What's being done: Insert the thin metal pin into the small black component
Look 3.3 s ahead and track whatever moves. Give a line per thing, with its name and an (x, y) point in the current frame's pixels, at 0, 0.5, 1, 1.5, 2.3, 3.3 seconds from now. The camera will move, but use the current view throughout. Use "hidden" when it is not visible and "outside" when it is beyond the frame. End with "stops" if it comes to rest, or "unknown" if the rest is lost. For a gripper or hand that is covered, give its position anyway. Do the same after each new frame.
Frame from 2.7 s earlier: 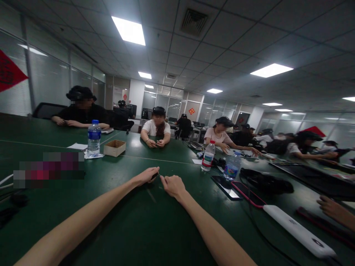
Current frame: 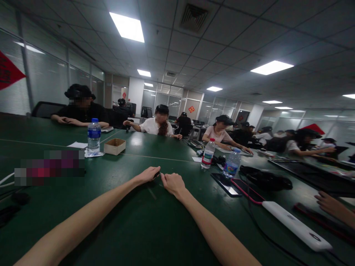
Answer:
thin metal pin: (160, 173) (160, 173) (155, 178) (161, 172) stops

